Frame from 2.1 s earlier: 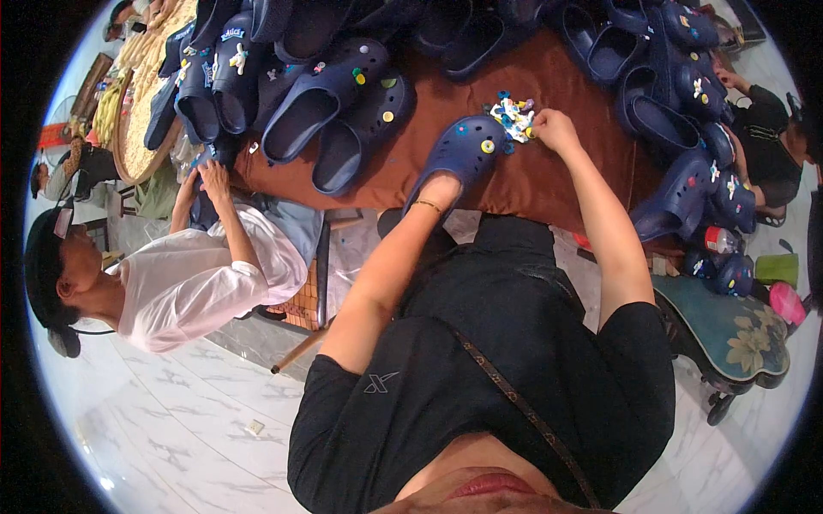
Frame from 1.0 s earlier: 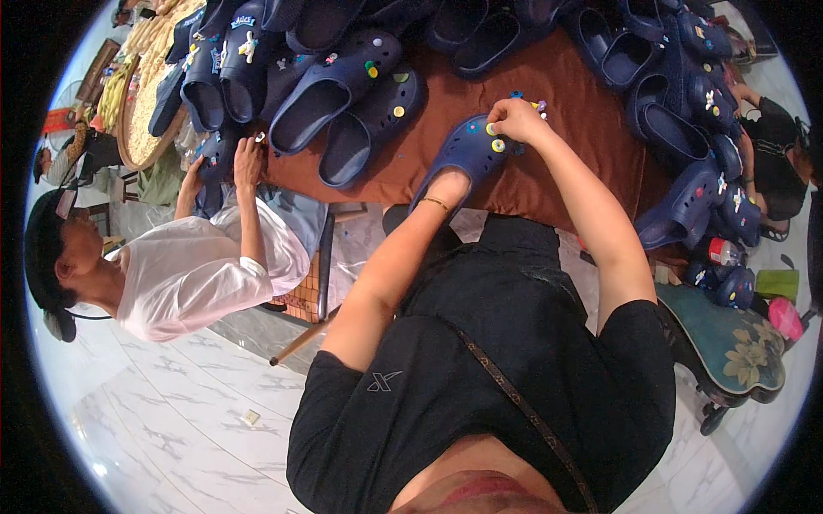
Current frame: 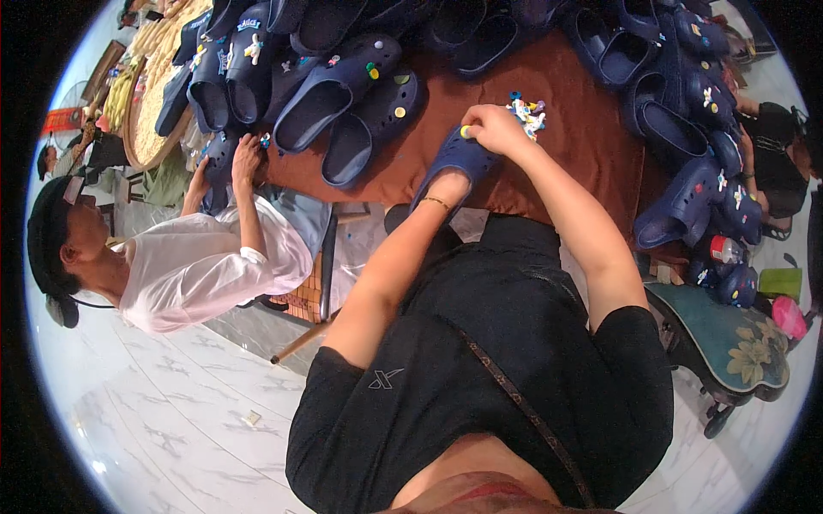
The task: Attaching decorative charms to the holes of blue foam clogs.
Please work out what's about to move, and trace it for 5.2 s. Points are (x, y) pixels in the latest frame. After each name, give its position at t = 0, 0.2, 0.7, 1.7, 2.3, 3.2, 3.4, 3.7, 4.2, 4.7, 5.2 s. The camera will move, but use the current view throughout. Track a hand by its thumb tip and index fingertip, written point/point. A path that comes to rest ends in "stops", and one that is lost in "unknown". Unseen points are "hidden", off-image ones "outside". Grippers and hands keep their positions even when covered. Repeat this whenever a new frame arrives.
navy foam clog with yellow and blue charms: (460, 161) (461, 161) (460, 164) (460, 168) (466, 165) (463, 166) (464, 165) (462, 164) (462, 161) (468, 155) (510, 110)
round yellow charm: (465, 131) (458, 137) (458, 139) (439, 147) (436, 142) (433, 149) (440, 148) (443, 148) (447, 148) (456, 146) (552, 100)
left hand: (491, 147)/(492, 137) (488, 152)/(487, 134) (492, 156)/(494, 132) (485, 162)/(486, 144) (495, 155)/(497, 133) (491, 155)/(491, 133) (484, 164)/(486, 141) (474, 181)/(474, 168) (489, 154)/(491, 137) (468, 178)/(462, 180) (534, 183)/(543, 160)
right hand: (472, 130)/(469, 124) (467, 133)/(463, 127) (460, 136)/(454, 122) (459, 145)/(453, 142) (456, 141)/(455, 137) (458, 146)/(456, 141) (460, 145)/(456, 140) (460, 164)/(466, 151) (473, 145)/(468, 132) (470, 216)/(500, 204) (524, 149)/(529, 154)

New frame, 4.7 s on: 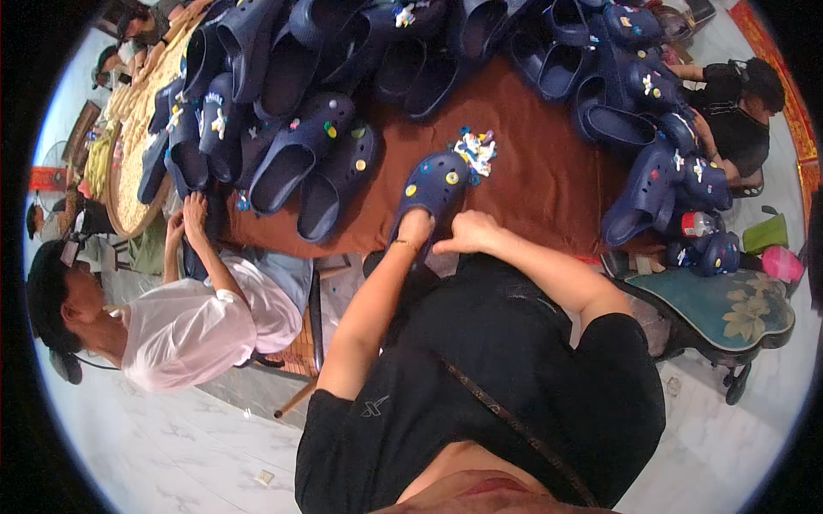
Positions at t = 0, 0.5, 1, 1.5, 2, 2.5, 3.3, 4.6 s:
navy foam clog with yellow and blue charms: (430, 195) (459, 145) (512, 67) stops
navy foam clog with red charm: (642, 193) (642, 193) (642, 193) (642, 186) (443, 173) (411, 197) (415, 203) (416, 202)
round yellow charm: (410, 190) (458, 134) (518, 44) stops
left hand: (433, 217)/(428, 220) (491, 210)/(495, 186) (476, 231)/(479, 207) unknown
right hand: (439, 253)/(466, 236) (479, 179)/(484, 183) (567, 105)/(565, 101) (647, 217)/(660, 203) (479, 186)/(479, 164) (479, 175)/(482, 169) (459, 180)/(459, 179) (470, 170)/(479, 160)

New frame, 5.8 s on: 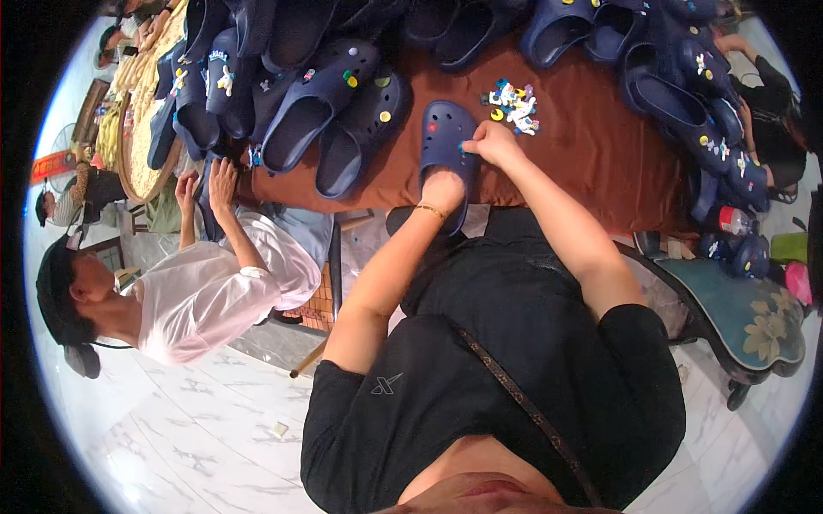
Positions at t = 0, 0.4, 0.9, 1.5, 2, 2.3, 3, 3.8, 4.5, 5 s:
navy foam clog with red charm: (447, 157) (447, 158) (451, 158) (446, 157) (452, 158) (452, 159) (441, 170) (442, 166) (598, 46) outside
blue flower charm: (463, 145) (467, 143) (472, 146) (472, 148) (470, 147) (471, 146) (474, 147) (516, 80) (554, 18) hidden
round pale yellow patterned charm: (496, 114) (494, 116) (469, 115) (458, 117) (459, 114) (459, 115) hidden hidden outside hidden
small pale purple charm: hidden hidden hidden hidden hidden (524, 89) (434, 144) (431, 145) (502, 10) hidden
left hand: (456, 187)/(452, 189) (454, 184)/(452, 187) (456, 186)/(452, 189) (457, 186)/(454, 190) (455, 184)/(451, 187) (455, 186)/(451, 188) (464, 176)/(461, 176) (461, 182)/(456, 185) (520, 167)/(525, 136) (543, 263)/(581, 217)
right hand: (464, 150)/(478, 147) (496, 120)/(502, 107) (475, 111)/(477, 113) (462, 115)/(471, 106) (499, 103)/(504, 103) (527, 86)/(534, 87) (432, 144)/(432, 134) (443, 141)/(458, 131) (526, 75)/(540, 62) (581, 76)/(579, 76)

